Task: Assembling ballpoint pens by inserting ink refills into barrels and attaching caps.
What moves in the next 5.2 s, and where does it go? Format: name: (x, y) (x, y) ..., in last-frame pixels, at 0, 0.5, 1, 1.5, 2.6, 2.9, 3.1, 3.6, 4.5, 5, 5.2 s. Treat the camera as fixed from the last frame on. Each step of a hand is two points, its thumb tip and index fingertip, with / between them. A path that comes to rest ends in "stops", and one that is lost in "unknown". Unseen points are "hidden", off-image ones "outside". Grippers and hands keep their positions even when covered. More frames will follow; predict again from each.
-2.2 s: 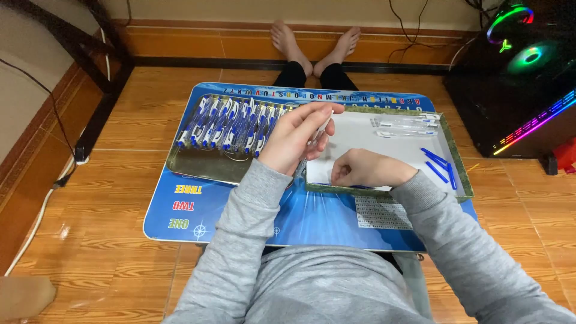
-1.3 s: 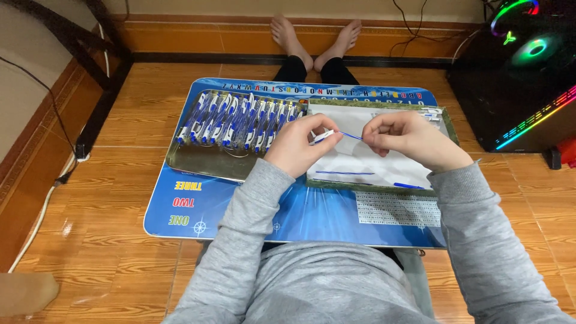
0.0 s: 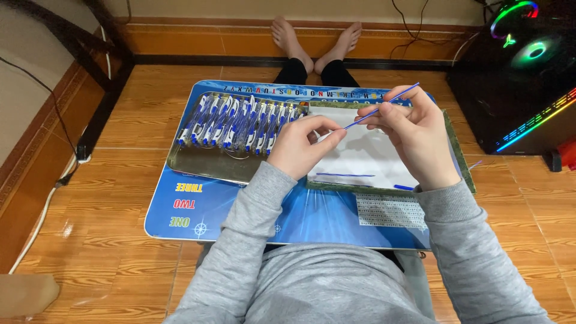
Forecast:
clear pen barrel with white clip: (322, 138) (316, 133) (311, 134) (333, 141) (329, 142) (335, 136) (340, 136) (245, 106) (254, 116) hidden hidden
blue pen cap: hidden hidden (416, 181) (382, 117) (363, 127) (355, 127) (352, 128) (248, 96) hidden hidden hidden
clear pen barrel with white clip: (411, 130) (411, 130) (411, 130) (411, 130) (411, 130) (411, 130) (411, 130) (411, 130) (407, 135) (369, 105) (335, 117)
left hand: (341, 135)/(341, 131) (337, 134)/(337, 127) (336, 133)/(338, 129) (358, 142)/(357, 133) (351, 141)/(352, 132) (354, 133)/(353, 127) (350, 137)/(349, 128) (260, 94)/(258, 100) (267, 119)/(262, 125) (350, 134)/(345, 111) (331, 138)/(332, 138)
right hand: (387, 104)/(389, 95) (384, 169)/(381, 157) (422, 184)/(418, 182) (379, 124)/(374, 115) (374, 122)/(377, 105) (363, 127)/(358, 127) (378, 120)/(354, 124) (379, 124)/(365, 120) (411, 138)/(409, 129) (360, 121)/(356, 120) (341, 118)/(337, 120)

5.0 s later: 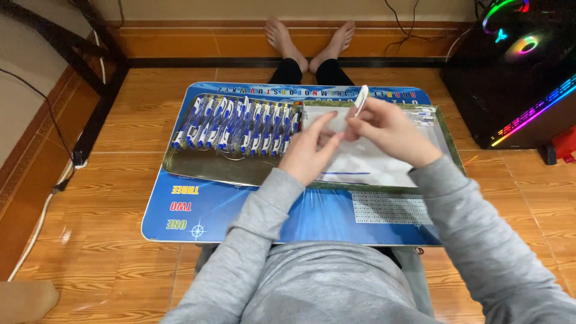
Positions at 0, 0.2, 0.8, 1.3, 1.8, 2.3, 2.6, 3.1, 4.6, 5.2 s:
clear pen barrel with white clip: (357, 107) (325, 119) (327, 124) (326, 124) (327, 122) (303, 104) (296, 99) (294, 108) (311, 105) (307, 97)
left hand: (341, 136)/(336, 113) (323, 140)/(324, 139) (324, 144)/(323, 145) (323, 145)/(323, 146) (324, 142)/(324, 143) (298, 126)/(296, 123) (291, 121)/(291, 120) (280, 116)/(284, 111) (288, 110)/(290, 109) (289, 109)/(288, 108)
right hand: (351, 123)/(347, 122) (333, 120)/(330, 121) (346, 137)/(356, 123) (362, 135)/(364, 136) (361, 124)/(359, 125) (339, 127)/(334, 127) (317, 124)/(314, 121) (329, 111)/(329, 105) (352, 81)/(361, 73) (348, 80)/(358, 67)

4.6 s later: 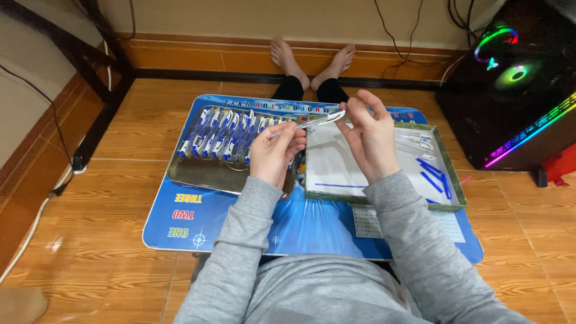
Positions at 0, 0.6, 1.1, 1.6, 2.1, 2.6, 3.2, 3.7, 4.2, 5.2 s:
clear pen barrel with white clip: (315, 122) (313, 114) (323, 118) (286, 115) (298, 130) (310, 158) (305, 156) (318, 160) stops
thin blue ink refill: (342, 185) (342, 185) (342, 185) (338, 187) (337, 173) (347, 152) (364, 120) (383, 125) (375, 132) (364, 121)
left hand: (291, 126)/(293, 124) (292, 125)/(291, 123) (311, 142)/(307, 129) (290, 129)/(298, 125) (299, 133)/(299, 121) (326, 157)/(325, 153) (325, 155)/(325, 148) (335, 157)/(338, 151) (332, 154)/(334, 148) (336, 154)/(336, 146)
right hand: (353, 100)/(362, 93) (350, 99)/(360, 87) (341, 105)/(342, 93) (361, 199)/(363, 190) (366, 186)/(360, 182) (379, 160)/(375, 157) (377, 144)/(374, 142) (356, 141)/(357, 133) (352, 143)/(348, 141) (345, 140)/(340, 138)

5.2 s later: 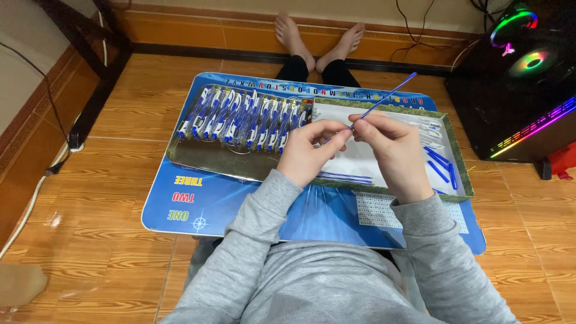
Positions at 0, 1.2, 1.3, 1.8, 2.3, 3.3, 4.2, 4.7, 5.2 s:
clear pen barrel with white clip: (326, 141) (307, 129) (307, 129) (307, 128) (338, 142) (335, 141) (281, 113) (270, 98) hidden
blue pen cap: hidden (435, 165) (435, 165) (438, 157) (372, 129) (365, 128) hidden hidden hidden
left hand: (347, 136)/(348, 128) (331, 125)/(332, 121) (331, 124)/(332, 121) (330, 125)/(331, 121) (358, 139)/(359, 133) (351, 141)/(355, 133) (297, 111)/(296, 97) (273, 106)/(274, 97) (270, 104)/(269, 106)
right hand: (358, 122)/(353, 119) (440, 177)/(437, 161) (435, 184)/(435, 163) (443, 175)/(445, 151) (371, 131)/(378, 118) (368, 133)/(369, 115) (381, 142)/(391, 120) (380, 149)/(374, 132) (404, 142)/(409, 125)

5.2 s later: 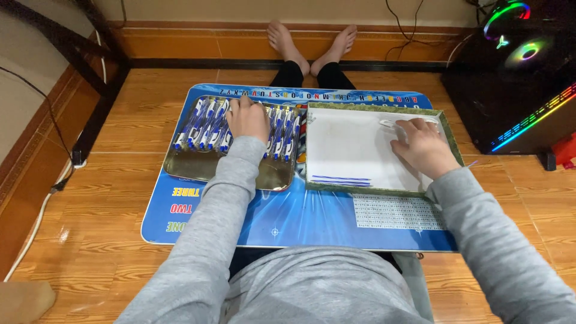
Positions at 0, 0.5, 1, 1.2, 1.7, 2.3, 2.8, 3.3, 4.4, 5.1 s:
clear pen barrel with white clip: (405, 128) (399, 133) (338, 117) (313, 102) (323, 114) (330, 120) (318, 106) (311, 102) (307, 131) (307, 133)
left hand: (262, 114)/(261, 115) (271, 109)/(272, 107) (335, 125)/(338, 115) (313, 125)/(323, 131) (321, 135)/(331, 144) (327, 138)/(328, 139) (313, 128)/(315, 119) (310, 119)/(303, 112) (322, 123)/(327, 122) (323, 127)/(325, 123)
right hand: (395, 143)/(399, 125) (398, 137)/(402, 133) (362, 101)/(358, 95) (337, 120)/(329, 108) (315, 135)/(303, 123) (310, 127)/(314, 130) (316, 126)/(314, 124) (321, 130)/(315, 119) (323, 112)/(322, 85) (341, 141)/(334, 135)

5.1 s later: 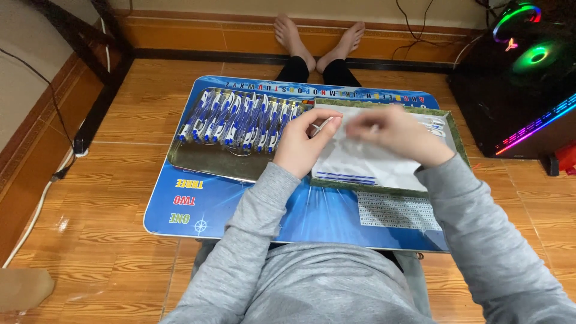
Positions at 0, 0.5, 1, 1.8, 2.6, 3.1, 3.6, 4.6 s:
clear pen barrel with white clip: (321, 127) (323, 131) (322, 140) (326, 141) (327, 136) (329, 136) (330, 137) (331, 140)
thin blue ink refill: (347, 175) (345, 181) (357, 139) (356, 136) hidden hidden hidden hidden
blue pen cap: hidden hidden hidden hidden (434, 158) (431, 152) (423, 138) (363, 124)
left hand: (338, 121)/(340, 117) (340, 127)/(342, 122) (336, 141)/(339, 138) (341, 142)/(340, 138) (342, 137)/(342, 126) (342, 139)/(340, 130) (347, 140)/(344, 132) (350, 139)/(347, 131)
right hand: (355, 136)/(347, 130) (348, 181)/(347, 181) (383, 140)/(373, 139) (375, 134)/(369, 142) (426, 140)/(424, 138) (429, 156)/(428, 151) (421, 147)/(422, 136) (375, 123)/(378, 107)

